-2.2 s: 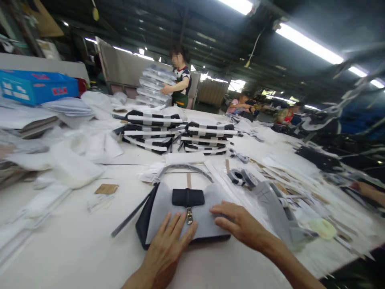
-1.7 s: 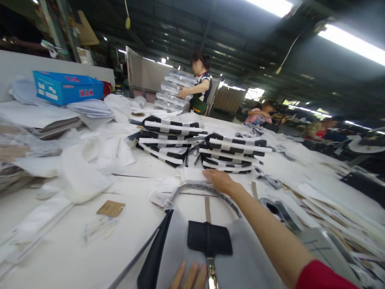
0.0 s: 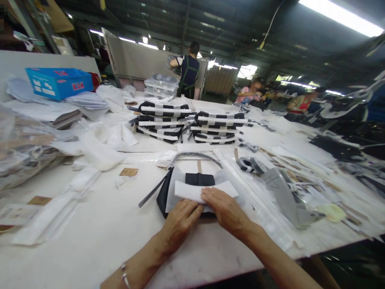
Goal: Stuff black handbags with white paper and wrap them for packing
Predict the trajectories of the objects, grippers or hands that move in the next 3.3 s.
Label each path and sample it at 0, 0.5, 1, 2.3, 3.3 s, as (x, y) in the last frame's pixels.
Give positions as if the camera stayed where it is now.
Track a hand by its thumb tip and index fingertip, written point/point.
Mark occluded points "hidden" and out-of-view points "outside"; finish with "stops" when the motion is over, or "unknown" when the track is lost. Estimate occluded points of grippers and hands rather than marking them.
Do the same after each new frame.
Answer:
left hand: (197, 214)/(203, 208) (197, 213)/(200, 214) (204, 217)/(204, 202) (199, 215)/(205, 202) (197, 207)/(206, 197)
right hand: (212, 203)/(200, 197) (207, 204)/(200, 200) (209, 201)/(203, 192) (209, 206)/(205, 198) (207, 220)/(207, 196)

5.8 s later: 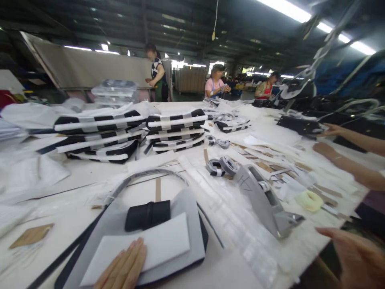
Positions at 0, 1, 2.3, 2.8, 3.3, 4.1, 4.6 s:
black handbag with tissue-covered flap: (141, 237) (141, 237) (141, 237) (141, 237) (138, 249) (125, 268) (107, 284)
wide white foam pad: (141, 247) (141, 247) (141, 247) (141, 247) (136, 249) (126, 275) outside
long narrow white foam strip: hidden hidden hidden hidden outside (136, 283) (136, 285)

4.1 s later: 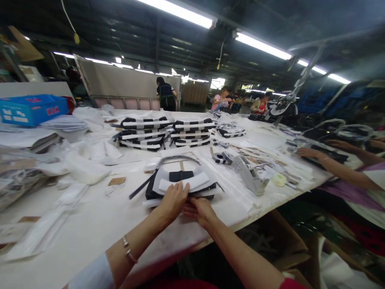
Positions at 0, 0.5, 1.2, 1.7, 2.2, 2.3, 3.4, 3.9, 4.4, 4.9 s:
long narrow white foam strip: (180, 200) (180, 202) (177, 198) (176, 200) (176, 201) (176, 200) (182, 193) (186, 193) stops
left hand: (180, 196)/(187, 185) (180, 198)/(187, 187) (173, 196)/(185, 186) (175, 197)/(186, 188) (171, 195)/(183, 188) (171, 196)/(183, 188) unknown
right hand: (186, 196)/(186, 200) (188, 200)/(186, 202) (191, 184)/(184, 187) unknown

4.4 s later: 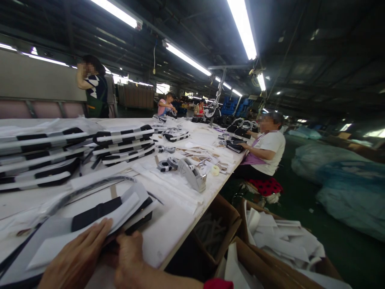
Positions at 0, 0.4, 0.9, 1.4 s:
long narrow white foam strip: (114, 235) (116, 231) (89, 251) (95, 251)
left hand: (89, 251)/(109, 229) (100, 255)/(115, 225) (93, 241)/(115, 214) (101, 242)/(113, 223)
right hand: (116, 238)/(124, 230) (118, 230)/(124, 228) (118, 224)/(120, 224) (124, 219)/(118, 224)

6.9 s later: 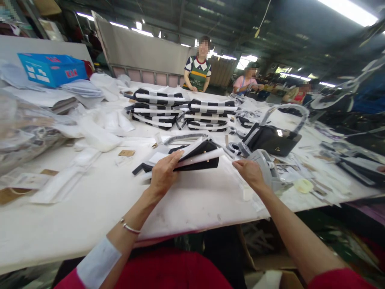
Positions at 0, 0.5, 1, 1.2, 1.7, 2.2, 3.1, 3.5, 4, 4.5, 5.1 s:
black handbag with tissue-covered flap: (185, 157) (181, 142) (186, 159) (186, 162) stops
wide white foam pad: (183, 151) (173, 131) (186, 153) (189, 162) (190, 166) stops
long narrow white foam strip: (186, 162) (181, 144) (188, 164) (185, 173) (185, 178) stops
translucent wrapping strip: (236, 175) (210, 190) (202, 194) (197, 196) (204, 194) (205, 191) (204, 187) (202, 184) (205, 194) (205, 193) (200, 182)
left hand: (172, 166)/(182, 151) (169, 159)/(164, 140) (183, 163)/(190, 154) (191, 171)/(197, 164) (191, 176)/(197, 168) (191, 175)/(197, 167) (189, 176)/(200, 166) (187, 176)/(198, 166) (189, 177)/(198, 171) stops
right hand: (234, 163)/(233, 165) (206, 167)/(204, 163) (194, 174)/(189, 169) (210, 200)/(202, 194) (198, 148)/(201, 149) (193, 146)/(199, 146) (203, 174)/(200, 168) (204, 179)/(197, 170) (220, 216)/(209, 210) (204, 200)/(204, 205) (198, 165)/(197, 171)

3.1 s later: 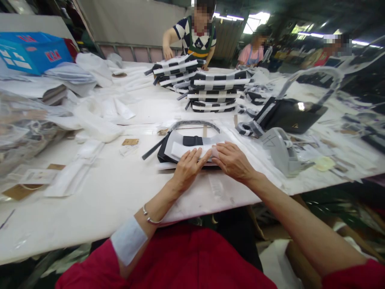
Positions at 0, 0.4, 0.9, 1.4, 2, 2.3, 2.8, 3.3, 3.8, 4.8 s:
translucent wrapping strip: (215, 173) (214, 170) (217, 180) (216, 178) (214, 170) (210, 169) (211, 169) (212, 175) (212, 181) (211, 161)
left hand: (198, 162)/(210, 152) (196, 162)/(207, 151) (199, 163)/(208, 156) (198, 163)/(208, 155) (197, 164)/(208, 157) (198, 165)/(209, 158) (205, 161)/(208, 158) (208, 164)/(208, 160) (209, 165)/(208, 160) (205, 165)/(206, 161)
right hand: (214, 159)/(210, 154) (214, 164)/(206, 156) (234, 201)/(222, 196) (216, 185)/(216, 190) (210, 152)/(208, 157) (213, 150)/(206, 143) (209, 159)/(207, 148) (211, 164)/(210, 147) (216, 200)/(211, 200) (213, 168)/(208, 170)

